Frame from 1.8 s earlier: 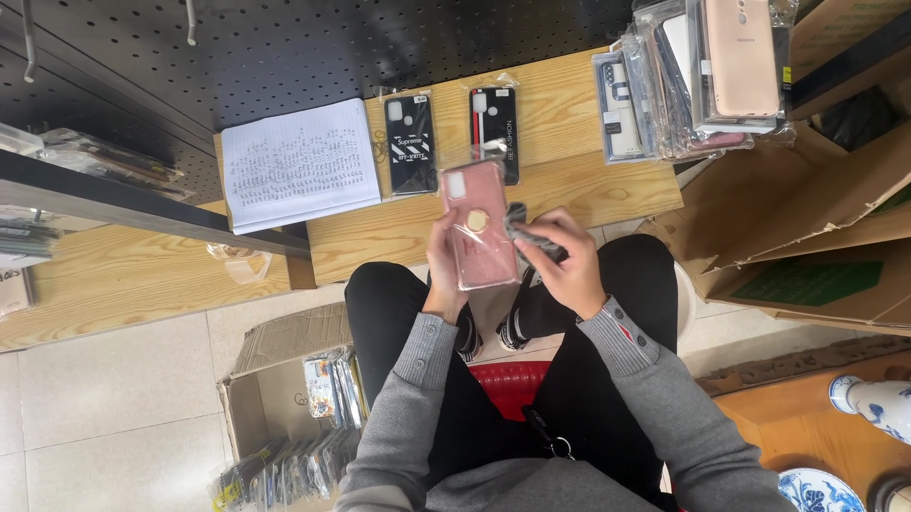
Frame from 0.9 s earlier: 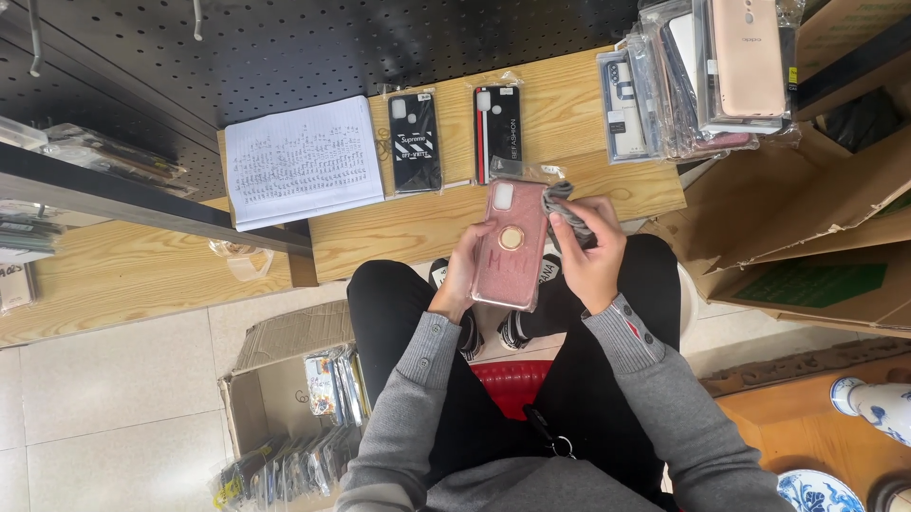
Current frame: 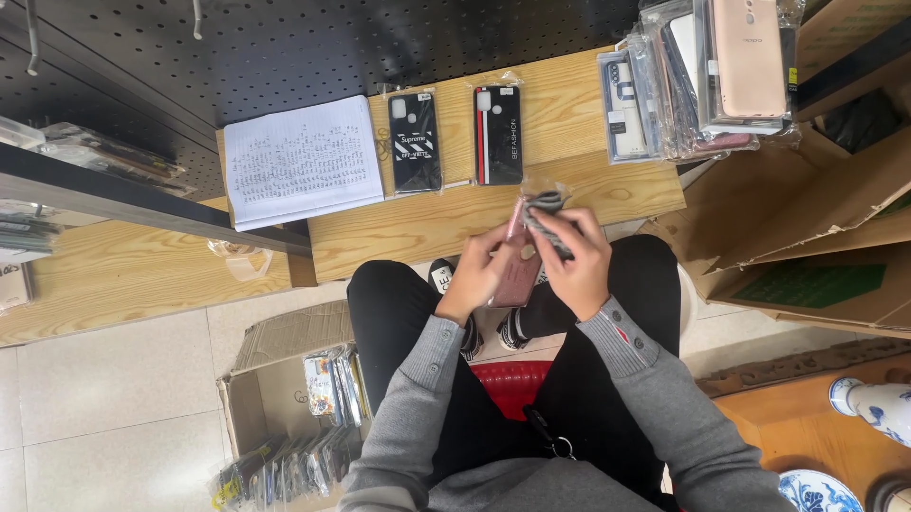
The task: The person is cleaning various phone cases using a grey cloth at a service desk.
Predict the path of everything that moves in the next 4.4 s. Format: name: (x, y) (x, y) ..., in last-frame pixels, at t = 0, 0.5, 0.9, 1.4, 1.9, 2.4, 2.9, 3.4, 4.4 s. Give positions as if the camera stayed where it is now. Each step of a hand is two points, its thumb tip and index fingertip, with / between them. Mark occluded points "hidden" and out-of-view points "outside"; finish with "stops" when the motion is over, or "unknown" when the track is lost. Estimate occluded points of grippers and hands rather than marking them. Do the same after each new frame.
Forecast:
pink phone case with ring in plastic sleeve: (518, 253) (524, 250) (512, 241) (469, 219) (458, 216) (452, 216) (493, 216) (501, 215) (491, 209)
grey cloth: (547, 220) (564, 208) (559, 210) (522, 238) (498, 261) (492, 260) (497, 252) (574, 212) (562, 212)
left hand: (518, 236)/(529, 248) (523, 240)/(526, 257) (495, 226)/(514, 212) (445, 202)/(464, 196) (430, 206)/(458, 191) (426, 204)/(461, 186) (471, 205)/(512, 202) (509, 218)/(457, 181) (493, 208)/(471, 185)
right hand: (534, 223)/(530, 209) (555, 209)/(552, 197) (548, 213)/(548, 200) (514, 245)/(506, 234) (497, 274)/(484, 266) (492, 280)/(479, 271) (501, 269)/(487, 257) (571, 210)/(582, 204) (576, 207)/(582, 203)

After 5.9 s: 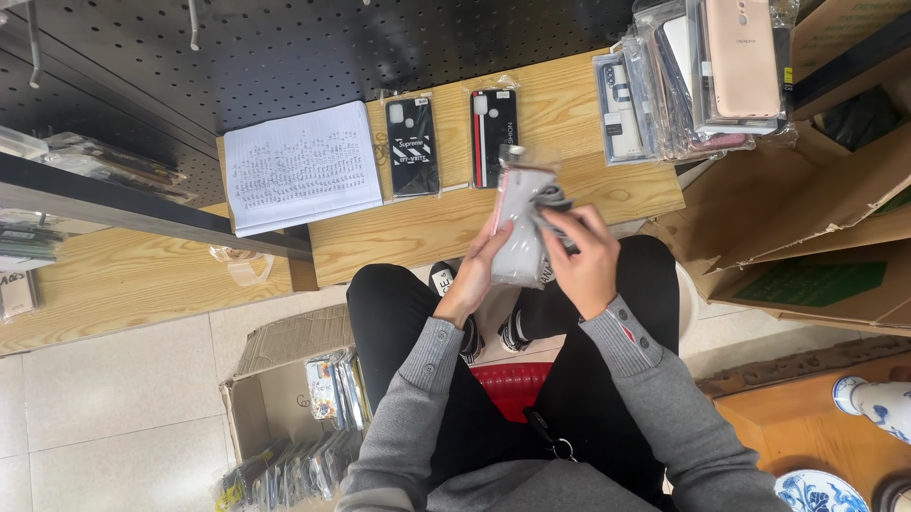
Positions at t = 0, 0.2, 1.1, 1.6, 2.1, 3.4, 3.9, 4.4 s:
pink phone case with ring in plastic sleeve: (520, 225) (532, 238) (531, 248) (517, 217) (533, 247) (510, 222) (520, 225) (508, 220)
grey cloth: (552, 216) (576, 206) (563, 204) (501, 248) (569, 206) (552, 215) (557, 212) (542, 220)
left hand: (520, 214)/(508, 192) (535, 233)/(525, 205) (497, 221)/(546, 226) (463, 209)/(514, 201) (496, 222)/(534, 228) (469, 204)/(514, 202) (519, 286)/(509, 208) (504, 268)/(494, 206)
right hand: (546, 222)/(541, 212) (565, 206)/(563, 198) (553, 220)/(547, 212) (510, 258)/(493, 254) (560, 209)/(558, 201) (547, 217)/(544, 208) (550, 215)/(550, 206) (536, 222)/(536, 215)

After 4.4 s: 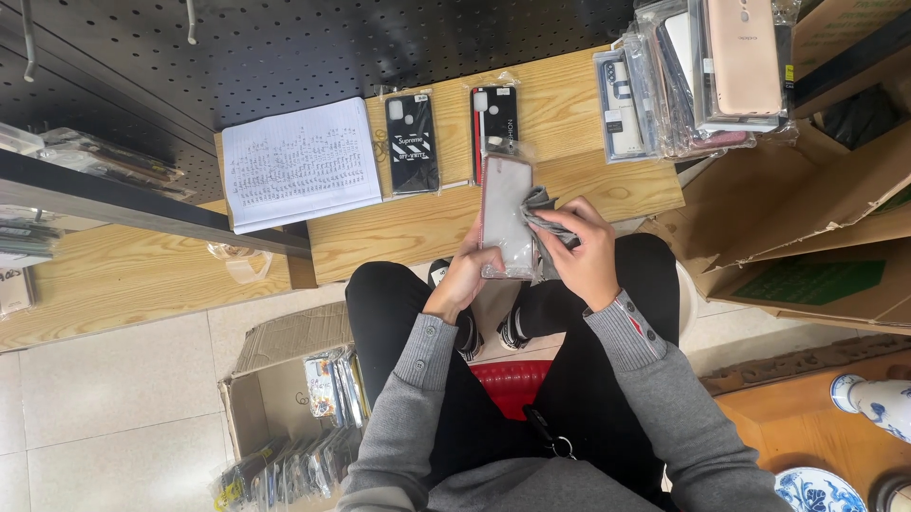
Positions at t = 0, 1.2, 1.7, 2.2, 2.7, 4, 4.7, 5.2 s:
pink phone case with ring in plastic sleeve: (507, 218) (526, 233) (529, 242) (526, 278) (513, 313) (513, 302) (522, 324) (505, 294)
grey cloth: (541, 218) (559, 205) (556, 211) (551, 247) (527, 299) (517, 304) (550, 293) (551, 283)
left hand: (503, 266)/(493, 204) (516, 281)/(514, 213) (524, 286)/(523, 217) (530, 305)/(528, 247) (479, 303)/(506, 283) (484, 295)/(507, 284) (507, 318)/(535, 312) (484, 301)/(503, 273)
right hand: (535, 220)/(535, 213) (547, 214)/(547, 204) (546, 218)/(546, 208) (538, 250)/(540, 241) (519, 312)/(513, 302) (512, 319)/(505, 313) (537, 287)/(539, 277) (555, 276)/(560, 269)

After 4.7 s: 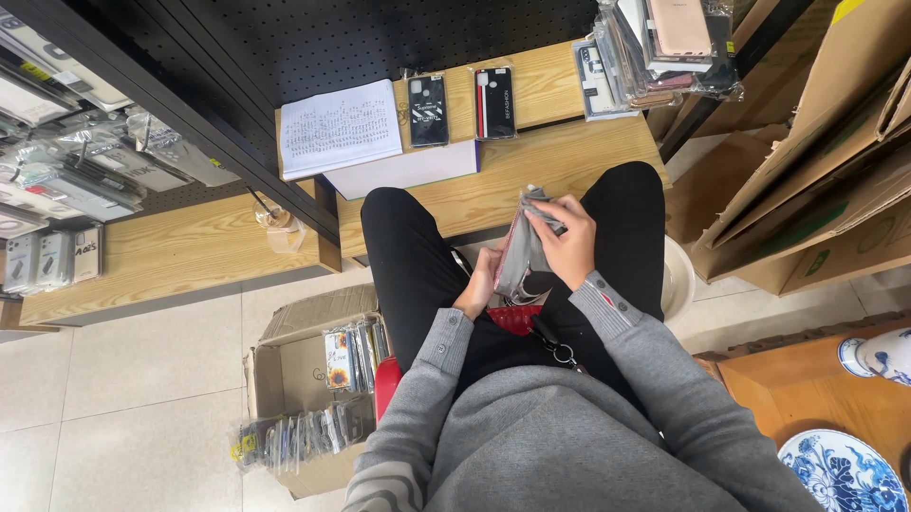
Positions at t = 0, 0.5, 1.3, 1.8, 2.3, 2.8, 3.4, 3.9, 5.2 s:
pink phone case with ring in plastic sleeve: (518, 250) (506, 239) (509, 255) (510, 256) (509, 233) (490, 228) (501, 228) (490, 225) (506, 244)
grey cloth: (541, 216) (542, 210) (516, 212) (517, 213) (540, 207) (502, 228) (520, 212) (507, 221) (522, 208)
left hand: (504, 241)/(530, 242) (487, 240)/(504, 223) (503, 237)/(512, 225) (506, 237)/(512, 223) (509, 242)/(482, 212) (486, 229)/(473, 209) (494, 231)/(482, 209) (483, 228)/(473, 209) (519, 260)/(512, 219)
right hand: (530, 212)/(531, 202) (545, 202)/(549, 197) (516, 226)/(506, 211) (520, 226)/(511, 212) (535, 211)/(532, 199) (511, 240)/(501, 231) (522, 223)/(513, 212) (517, 233)/(504, 222) (525, 225)/(513, 209)

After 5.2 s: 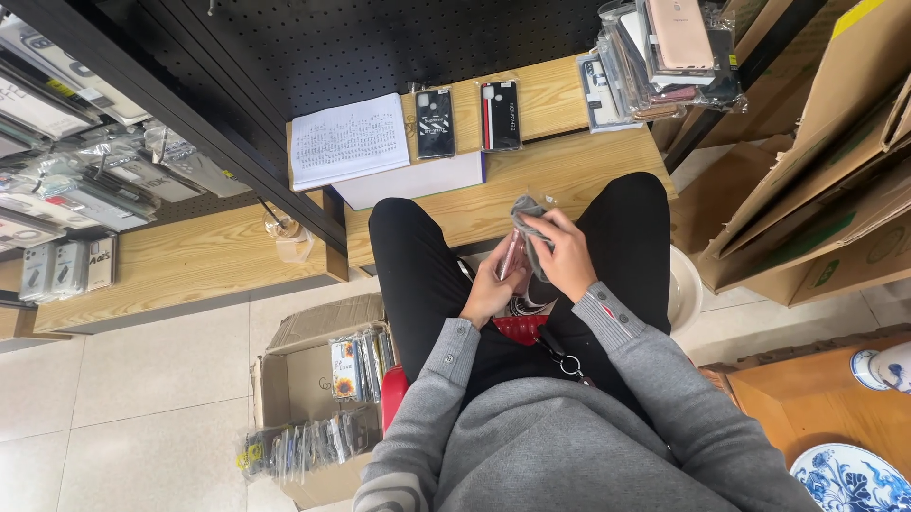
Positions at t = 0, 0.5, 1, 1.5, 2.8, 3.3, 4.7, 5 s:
pink phone case with ring in plastic sleeve: (512, 253) (508, 252) (520, 243) (488, 225) (501, 157) (501, 113) stops
grey cloth: (528, 218) (518, 225) (547, 213) (541, 257) stops
black Supreme phone case in plastic sleeve: (434, 122) (434, 122) (434, 122) (434, 122) (434, 122) (434, 122) (441, 113) (422, 95)
left hand: (525, 269)/(518, 228) (519, 265)/(518, 226) (525, 264)/(507, 220) (498, 245)/(466, 214) (493, 185)/(484, 186) (495, 139)/(487, 145) (438, 139)/(428, 136) (434, 134)/(413, 128)
right hand: (531, 234)/(519, 219) (524, 241)/(511, 227) (546, 217)/(545, 206) (530, 238)/(523, 226) (532, 222)/(531, 224) (528, 229)/(526, 226) stops

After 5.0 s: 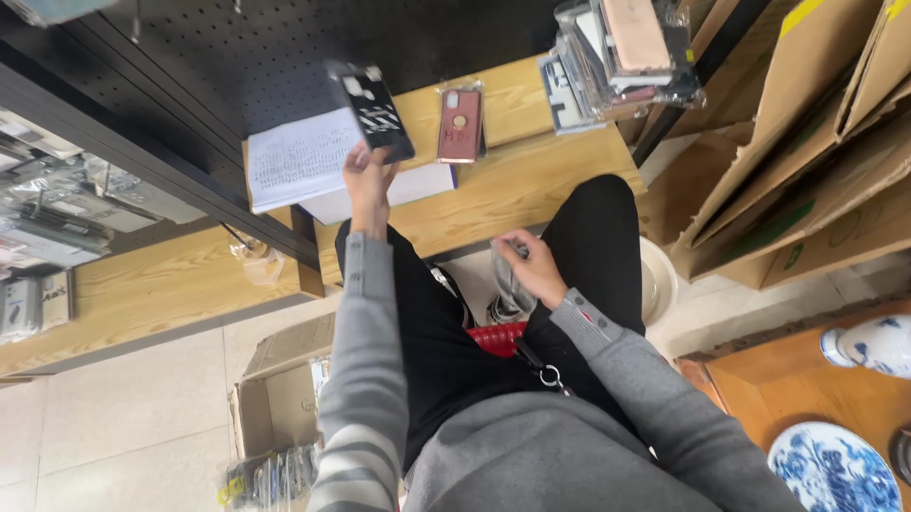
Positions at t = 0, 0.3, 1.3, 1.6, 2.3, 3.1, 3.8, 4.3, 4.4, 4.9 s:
grey cloth: (510, 270) (504, 274) (475, 243) (474, 257) (470, 273) (474, 261) (483, 250) (509, 240) (500, 241) (501, 244)
black Supreme phone case in plastic sleeve: (376, 114) (394, 231) (457, 258) (457, 256) (442, 254) (449, 256) (467, 264) (483, 277) stops
left hand: (393, 151)/(371, 146) (416, 256)/(400, 226) (462, 279)/(454, 255) (462, 279)/(452, 250) (453, 279)/(437, 248) (457, 281)/(446, 249) (471, 285)/(467, 250) (486, 295)/(492, 266) (483, 293)/(489, 265) (489, 297)/(487, 258)
right hand: (494, 244)/(492, 240) (497, 244)/(494, 240) (484, 260)/(481, 251) (482, 273)/(466, 262) (477, 279)/(462, 270) (481, 279)/(465, 272) (487, 269)/(471, 258) (505, 251)/(492, 236) (496, 257)/(481, 244) (497, 257)/(483, 243)

